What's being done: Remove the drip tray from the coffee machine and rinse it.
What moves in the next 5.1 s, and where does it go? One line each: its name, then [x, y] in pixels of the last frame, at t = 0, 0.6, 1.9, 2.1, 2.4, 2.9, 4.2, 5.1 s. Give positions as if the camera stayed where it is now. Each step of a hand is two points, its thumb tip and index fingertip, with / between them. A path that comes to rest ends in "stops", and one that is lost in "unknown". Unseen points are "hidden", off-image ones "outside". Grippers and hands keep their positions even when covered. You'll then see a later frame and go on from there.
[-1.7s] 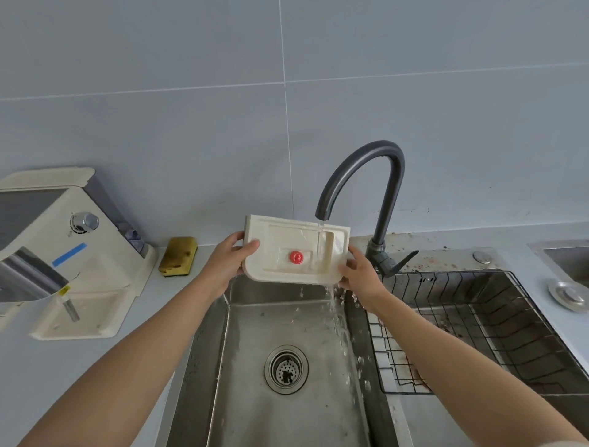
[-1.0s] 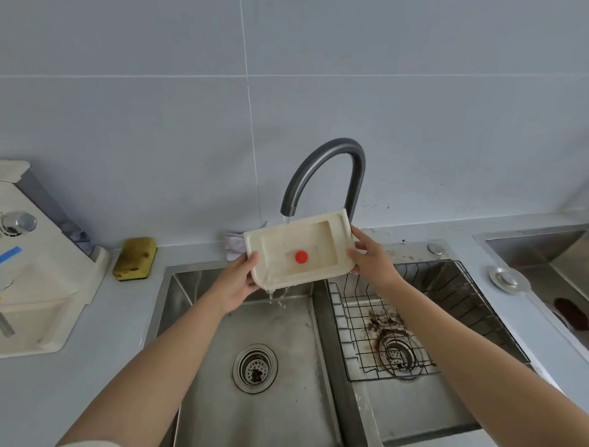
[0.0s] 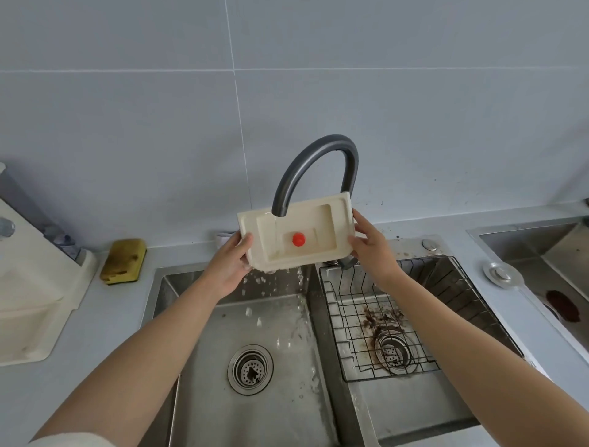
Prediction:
cream drip tray with red float: [296, 232] [257, 248] [260, 259] [275, 268] [290, 283] [288, 289] [252, 301] [222, 307]
left hand: [253, 234]/[259, 227] [211, 246]/[213, 239] [222, 269]/[225, 264] [237, 276]/[240, 273] [253, 288]/[257, 289] [252, 295]/[254, 295] [208, 307]/[214, 309] [187, 315]/[180, 289]
right hand: [350, 236]/[347, 207] [308, 251]/[302, 225] [309, 252]/[302, 238] [322, 260]/[316, 249] [337, 275]/[329, 270] [346, 240]/[367, 242] [287, 337]/[286, 267] [256, 326]/[257, 307]

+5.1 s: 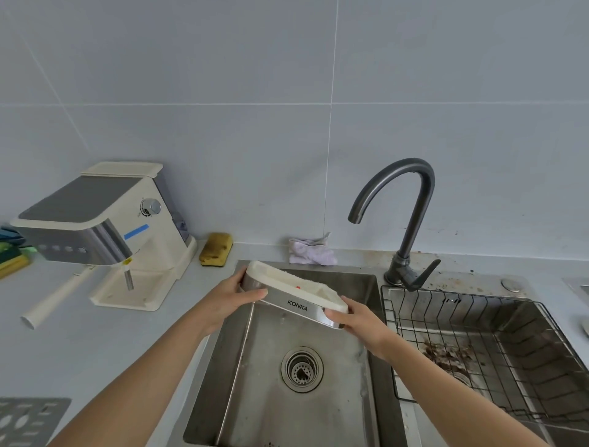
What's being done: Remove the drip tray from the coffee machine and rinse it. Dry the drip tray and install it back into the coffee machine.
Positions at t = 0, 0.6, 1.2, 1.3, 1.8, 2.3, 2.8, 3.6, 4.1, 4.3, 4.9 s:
cream drip tray with red float: [294, 293] [299, 306] [290, 318] [290, 317] [285, 297] [269, 284] [264, 286] [280, 281] [300, 273] [293, 272] [295, 284]
pale lavender cloth: [312, 253] [312, 253] [312, 253] [312, 253] [312, 253] [312, 253] [301, 250] [305, 254] [274, 277] [273, 291] [321, 292]
left hand: [268, 291]/[265, 270] [275, 259]/[249, 273] [266, 273]/[242, 301] [264, 274]/[241, 302] [239, 269]/[249, 284] [243, 287]/[245, 283] [243, 289]/[245, 282] [258, 281]/[262, 280] [255, 255]/[278, 259] [241, 258]/[272, 262] [262, 273]/[269, 274]
right hand: [320, 316]/[321, 303] [331, 293]/[324, 335] [324, 295]/[321, 342] [323, 295]/[321, 339] [310, 301]/[318, 303] [302, 298]/[313, 263] [299, 257]/[292, 238] [297, 239]/[293, 232] [263, 253]/[268, 250] [258, 268]/[264, 270] [295, 271]/[284, 263]

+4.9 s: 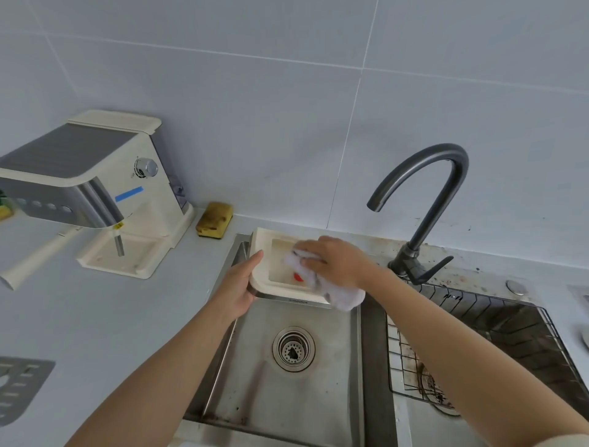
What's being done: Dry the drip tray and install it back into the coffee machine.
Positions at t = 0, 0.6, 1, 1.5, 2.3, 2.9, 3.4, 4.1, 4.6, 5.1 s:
cream drip tray with red float: [299, 268] [293, 269] [285, 264] [278, 256] [296, 259] [303, 265] [299, 269] [304, 276] [299, 261] [295, 260]
pale lavender cloth: [328, 281] [300, 252] [332, 257] [333, 292] [315, 273] [318, 296] [325, 280] [316, 267] [340, 279] [338, 284]
left hand: [265, 254]/[272, 255] [259, 259]/[267, 256] [251, 258]/[254, 251] [250, 252]/[248, 245] [279, 257]/[279, 248] [278, 258]/[279, 257] [270, 258]/[277, 257] [273, 266]/[278, 264] [268, 254]/[271, 250] [266, 250]/[267, 249]
right hand: [302, 255]/[290, 245] [301, 246]/[283, 236] [322, 244]/[313, 230] [319, 265]/[318, 258] [314, 250]/[312, 260] [294, 277]/[304, 284] [303, 265]/[295, 262] [316, 267]/[298, 261] [323, 252]/[343, 245] [311, 266]/[311, 272]

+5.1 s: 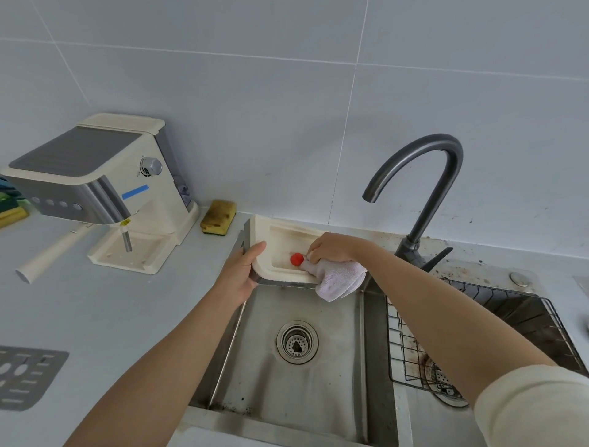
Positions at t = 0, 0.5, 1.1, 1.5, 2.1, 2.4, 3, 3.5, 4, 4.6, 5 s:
cream drip tray with red float: [294, 253] [265, 232] [283, 236] [276, 246] [266, 258] [274, 262] [283, 262] [280, 269] [279, 259] [286, 267] [289, 277]
pale lavender cloth: [337, 276] [294, 244] [303, 252] [321, 258] [326, 261] [330, 253] [345, 237] [323, 229] [335, 232] stops
left hand: [266, 243]/[267, 242] [251, 222]/[257, 227] [265, 233]/[273, 234] [245, 246]/[254, 244] [223, 254]/[236, 251] [233, 258]/[245, 255] [253, 262]/[262, 256] [251, 269]/[259, 263] [248, 258]/[254, 253] [247, 261]/[260, 257] [273, 304]/[246, 262]
right hand: [310, 258]/[311, 264] [290, 218]/[292, 204] [299, 230]/[304, 219] [321, 235]/[327, 225] [317, 231]/[314, 225] [323, 226]/[320, 222] [328, 222]/[322, 218] [323, 233]/[314, 226] [310, 252]/[323, 219] [310, 303]/[315, 251] [314, 314]/[317, 265]

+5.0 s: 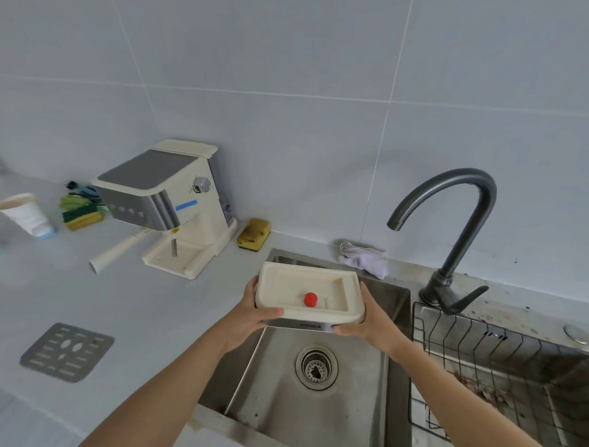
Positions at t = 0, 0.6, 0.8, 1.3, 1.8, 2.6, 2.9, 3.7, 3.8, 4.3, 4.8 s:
cream drip tray with red float: [309, 295] [257, 300] [214, 300] [154, 334] [144, 366] stops
slotted metal drip grate: [67, 351] [67, 351] [67, 351] [67, 351] [67, 351] [67, 351] [87, 352] [94, 356] [93, 356] [91, 356] [83, 348]
left hand: [291, 318]/[272, 276] [233, 337]/[234, 287] [187, 335]/[197, 285] [117, 364]/[146, 318] [104, 396]/[127, 343] [74, 378]/[97, 316] [38, 367]/[76, 313] [35, 367]/[70, 326] [35, 368]/[70, 326] [33, 369]/[67, 325] [33, 339]/[36, 328]
right hand: [331, 334]/[338, 286] [277, 334]/[293, 283] [229, 333]/[248, 286] [155, 375]/[195, 323] [143, 407]/[204, 349] [100, 379]/[154, 317] [63, 372]/[98, 325] [71, 377]/[109, 328] [70, 379]/[110, 328] [70, 377]/[104, 326] [68, 361]/[105, 319]

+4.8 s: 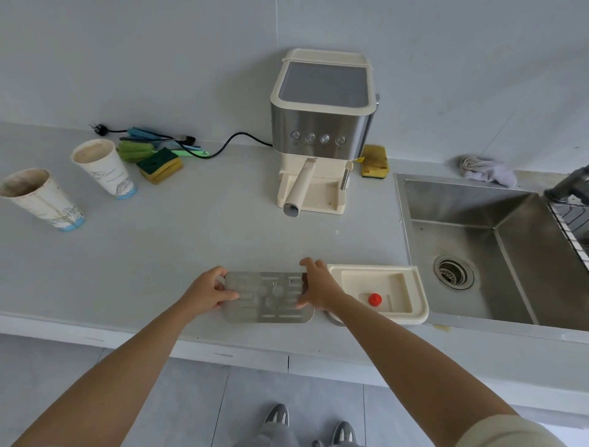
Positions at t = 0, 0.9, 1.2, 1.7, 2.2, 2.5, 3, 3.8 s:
cream drip tray with red float: [375, 294] [375, 294] [375, 294] [374, 297] [378, 296] [376, 297] [356, 267] [312, 203]
slotted metal drip grate: [268, 297] [377, 290] [373, 291] [369, 292] [371, 291] [370, 291] [350, 263] [313, 204]
left hand: [235, 296]/[230, 285] [347, 286]/[335, 283] [343, 286]/[329, 282] [340, 287]/[325, 281] [359, 325]/[335, 270] [356, 327]/[329, 268] [334, 298]/[309, 242] [293, 223]/[276, 184]
right hand: [295, 306]/[298, 263] [403, 286]/[428, 275] [397, 287]/[417, 275] [398, 287]/[417, 276] [398, 321]/[417, 266] [396, 330]/[418, 271] [375, 295]/[388, 244] [322, 227]/[337, 193]

